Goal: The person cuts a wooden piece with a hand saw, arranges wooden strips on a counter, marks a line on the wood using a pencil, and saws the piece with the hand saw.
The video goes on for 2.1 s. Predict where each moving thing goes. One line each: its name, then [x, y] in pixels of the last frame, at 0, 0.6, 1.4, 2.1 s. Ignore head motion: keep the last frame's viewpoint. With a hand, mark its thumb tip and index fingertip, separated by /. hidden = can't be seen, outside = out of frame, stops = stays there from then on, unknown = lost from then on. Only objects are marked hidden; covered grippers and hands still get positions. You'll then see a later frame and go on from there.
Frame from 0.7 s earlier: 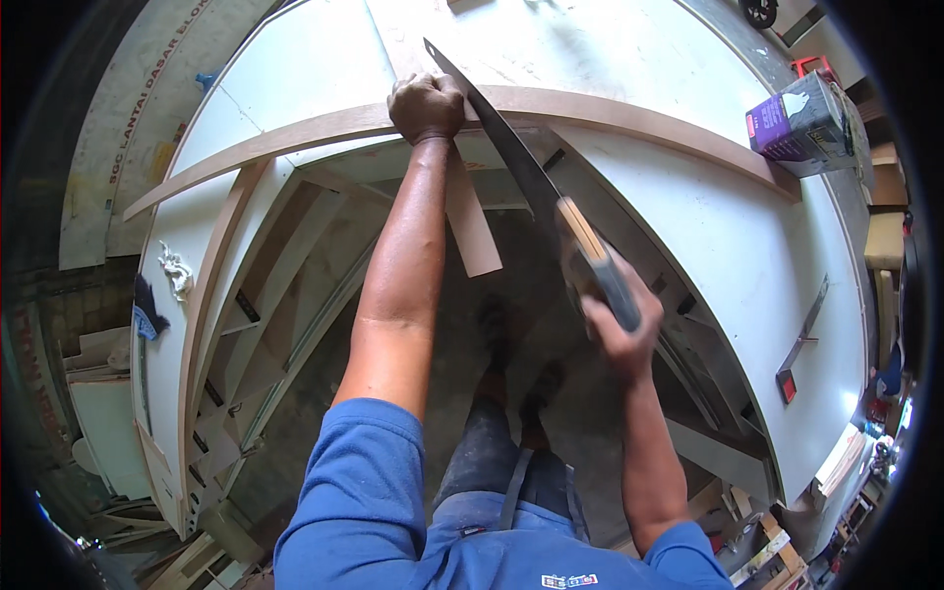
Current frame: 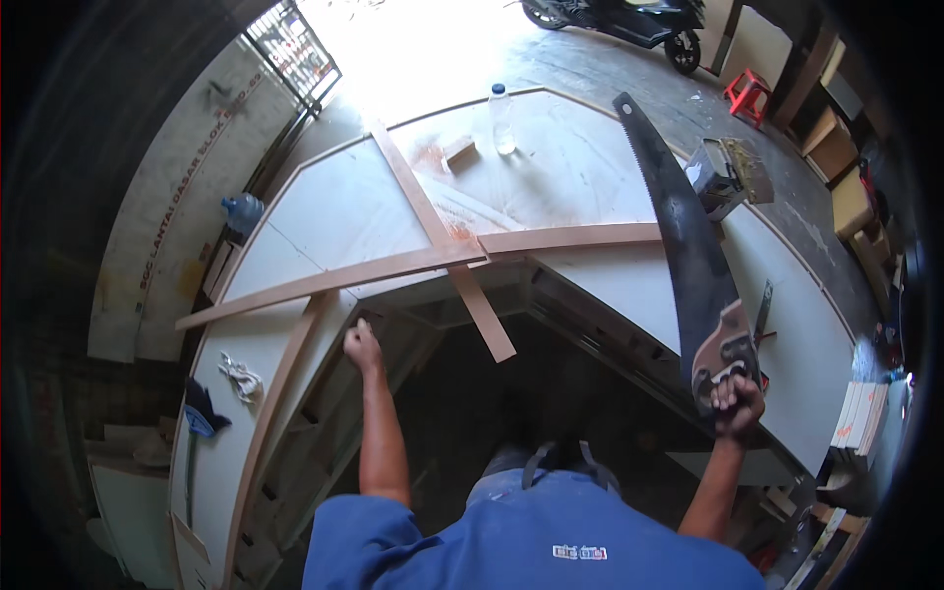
hand saw: [693, 265] [610, 182] [597, 160] [597, 160]
shorter wooden strip: [608, 233] [608, 233] [615, 235] [632, 217]
left hand: [362, 320]/[370, 333] [445, 458]/[439, 462] [455, 418]/[451, 430] [445, 431]/[449, 443]
right hand: [742, 375]/[736, 393] [656, 213]/[661, 226] [593, 251]/[595, 217] [536, 240]/[541, 225]

